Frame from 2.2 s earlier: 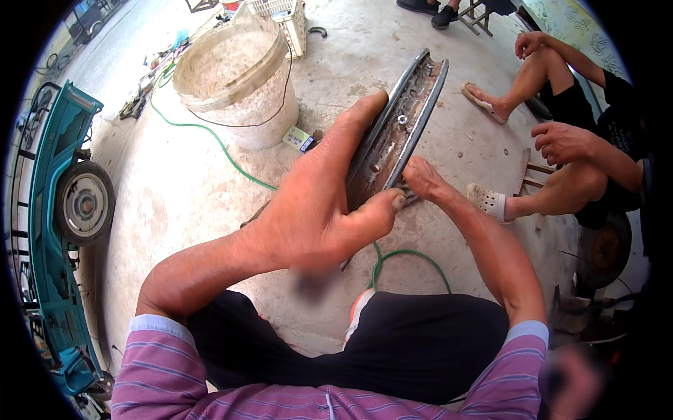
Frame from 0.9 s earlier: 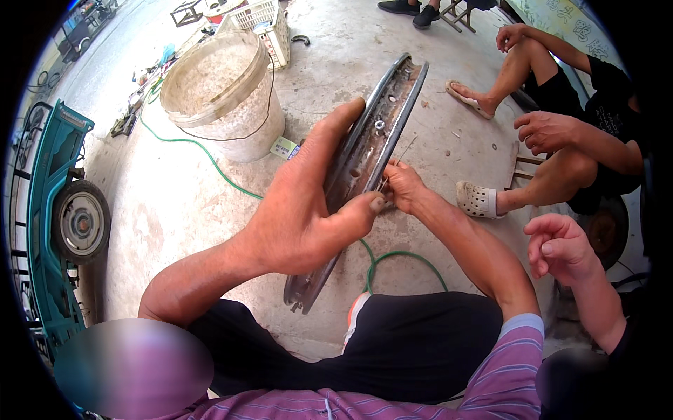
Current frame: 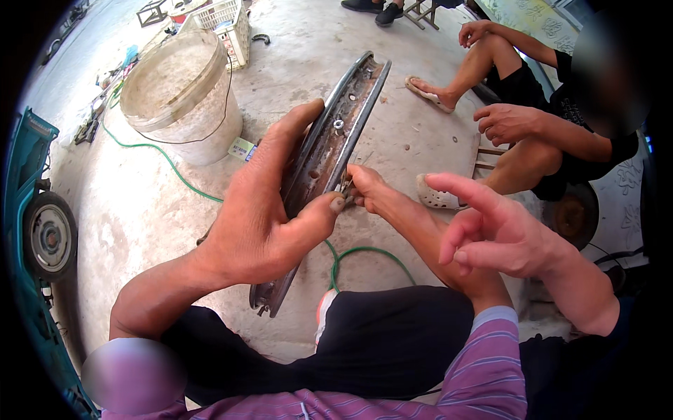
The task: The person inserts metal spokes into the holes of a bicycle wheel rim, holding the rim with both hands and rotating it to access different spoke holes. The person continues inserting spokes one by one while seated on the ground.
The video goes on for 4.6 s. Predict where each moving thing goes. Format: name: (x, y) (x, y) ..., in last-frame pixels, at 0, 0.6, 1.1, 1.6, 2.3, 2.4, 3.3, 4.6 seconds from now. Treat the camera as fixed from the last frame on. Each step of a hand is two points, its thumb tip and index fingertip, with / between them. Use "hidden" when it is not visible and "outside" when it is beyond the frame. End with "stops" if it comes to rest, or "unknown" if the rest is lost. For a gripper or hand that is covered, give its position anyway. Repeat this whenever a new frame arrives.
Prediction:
metal wheel rim with hub and spokes: (322, 181) (304, 179) (316, 176) (318, 178) (328, 182) (330, 186) (322, 172) (319, 187)
thin metal spoke: (362, 141) (371, 125) (362, 128) (352, 134) (344, 140) (326, 146) (345, 135) (348, 143)
left hand: (323, 201)/(311, 107) (314, 184)/(298, 98) (314, 173)/(292, 91) (311, 175)/(290, 91) (323, 177)/(295, 94) (325, 178)/(297, 94) (320, 187)/(299, 102) (320, 206)/(305, 113)
right hand: (460, 251)/(425, 178) (352, 140)/(351, 133) (344, 150)/(343, 146) (333, 155)/(339, 151) (332, 151)/(332, 145) (331, 151)/(330, 145) (353, 130)/(336, 140) (341, 130)/(335, 138)

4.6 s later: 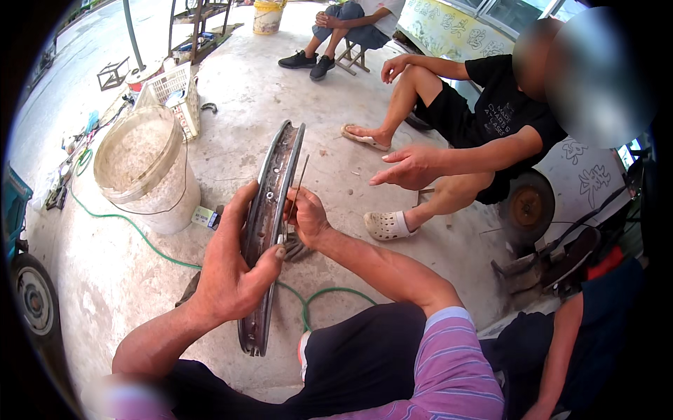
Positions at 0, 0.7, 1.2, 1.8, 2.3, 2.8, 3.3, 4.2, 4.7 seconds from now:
metal wheel rim with hub and spokes: (270, 236) (255, 240) (247, 234) (254, 242) (273, 229) (279, 229) (278, 235) (284, 244) (289, 246)
thin metal spoke: (296, 197) (295, 187) (286, 186) (296, 180) hidden hidden hidden hidden (315, 228)
left hand: (273, 250)/(253, 182) (263, 250)/(239, 187) (222, 206)/(219, 177) (237, 211)/(265, 211) (274, 258)/(288, 279) (281, 271)/(285, 289) (285, 285)/(280, 303) (229, 205)/(243, 218) (211, 257)/(211, 255)
right hand: (288, 188)/(284, 195) (284, 178)/(284, 195) (278, 171)/(280, 189) (288, 166)/(294, 188) (285, 173)/(289, 192) (282, 172)/(278, 183) (281, 180)/(275, 183) (295, 201)/(299, 202) (308, 189)/(312, 211)

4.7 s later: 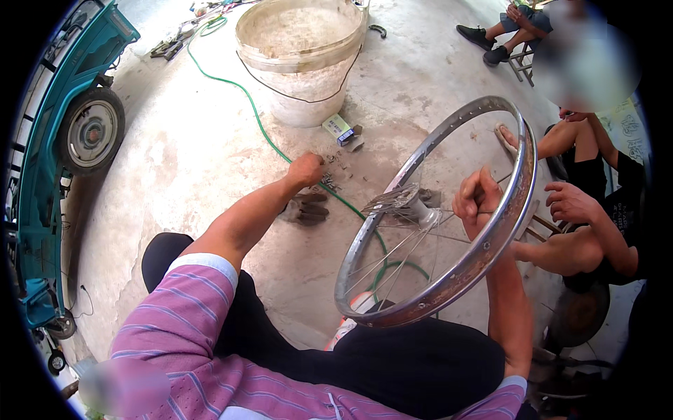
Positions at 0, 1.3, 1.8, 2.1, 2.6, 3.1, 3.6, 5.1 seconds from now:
metal wheel rim with hub and spokes: (436, 213) (430, 211) (429, 204) (429, 200) (424, 204) (422, 212) (412, 210) (399, 191)
small metal spoke nipple: hidden (463, 109) (491, 146) (497, 173) (507, 157) (504, 120) hidden hidden
left hand: (321, 169)/(321, 167) (457, 104)/(463, 102) (482, 149)/(491, 144) (484, 175)/(499, 170) (495, 161)/(504, 154) (488, 124)/(503, 119) (474, 114)/(479, 106) (446, 96)/(448, 90)
right hand: (489, 173)/(478, 195) (465, 168)/(445, 180) (460, 167)/(450, 170) (461, 160)/(449, 177) (455, 168)/(443, 183) (449, 165)/(434, 185) (439, 169)/(418, 196) (446, 117)/(438, 125)

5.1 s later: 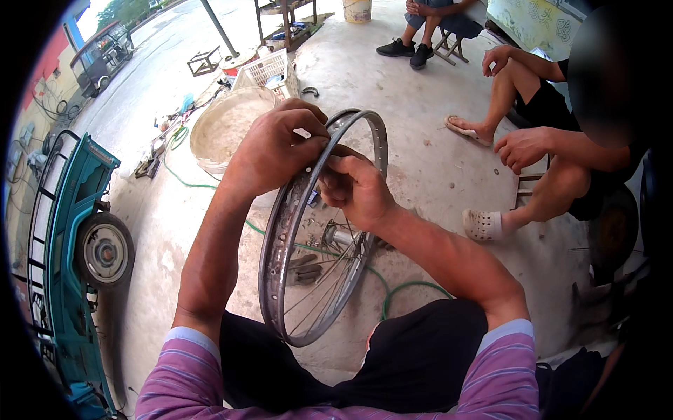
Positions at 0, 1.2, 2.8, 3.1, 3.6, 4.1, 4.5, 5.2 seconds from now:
small metal spoke nipple: hidden hidden (347, 138) (351, 139) (354, 137) (354, 136) (355, 136) (361, 137)
left hand: (321, 143)/(322, 137) (316, 140)/(319, 134) (336, 132)/(345, 130) (338, 135)/(347, 131) (341, 137)/(350, 130) (343, 137)/(351, 128) (344, 137)/(352, 129) (350, 136)/(357, 130)
right hand: (335, 156)/(331, 165) (329, 156)/(316, 154) (359, 146)/(350, 158) (361, 148)/(352, 155) (361, 150)/(350, 157) (364, 149)/(351, 155) (365, 152)/(354, 161) (370, 147)/(358, 153)

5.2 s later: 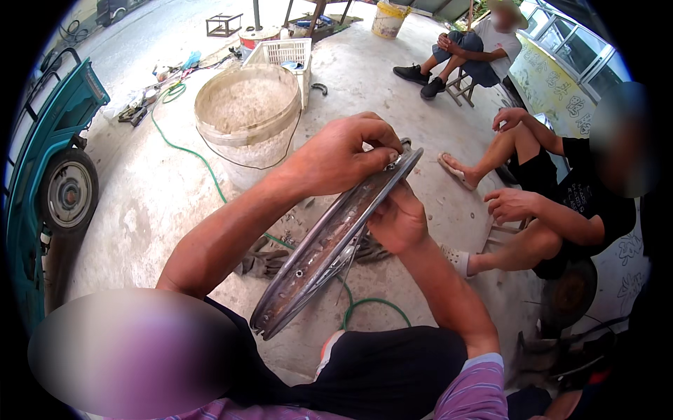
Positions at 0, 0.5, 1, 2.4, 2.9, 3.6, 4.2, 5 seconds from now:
metal wheel rim with hub and spokes: (336, 241) (334, 243) (330, 237) (344, 240) (365, 253) (367, 248) (353, 235) (340, 236)
small metal spoke nipple: hidden hidden hidden hidden hidden hidden (368, 150) (379, 194)
left hand: (388, 155)/(394, 151) (392, 158)/(391, 146) (380, 148)/(384, 140) (403, 156)/(403, 152) (302, 212)/(301, 210) (292, 233)/(292, 227) (357, 161)/(365, 147) (367, 196)/(376, 191)
right hand: (396, 169)/(383, 171) (394, 166)/(381, 156) (361, 285)/(347, 266) (371, 222)/(347, 243) (410, 233)/(394, 227) (404, 240)/(373, 248) (381, 224)/(355, 236) (381, 205)/(363, 205)

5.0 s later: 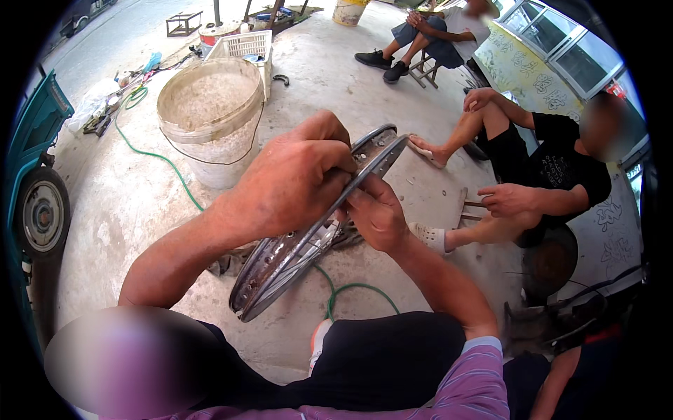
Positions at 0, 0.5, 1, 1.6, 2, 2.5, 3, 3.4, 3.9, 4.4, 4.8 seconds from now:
metal wheel rim with hub and spokes: (316, 223) (328, 220) (333, 217) (336, 217) (336, 216) (335, 215) (318, 216) (326, 210) (316, 214) (316, 213) (321, 213)
right hand: (355, 188)/(336, 189) (355, 183)/(340, 174) (346, 182)/(335, 175) (344, 179)/(329, 177) (343, 181)/(330, 181) (345, 183)/(336, 182) (346, 190)/(339, 183) (345, 187)/(337, 178) (344, 186)/(336, 174) (344, 180)/(335, 169) (340, 179)/(331, 170)

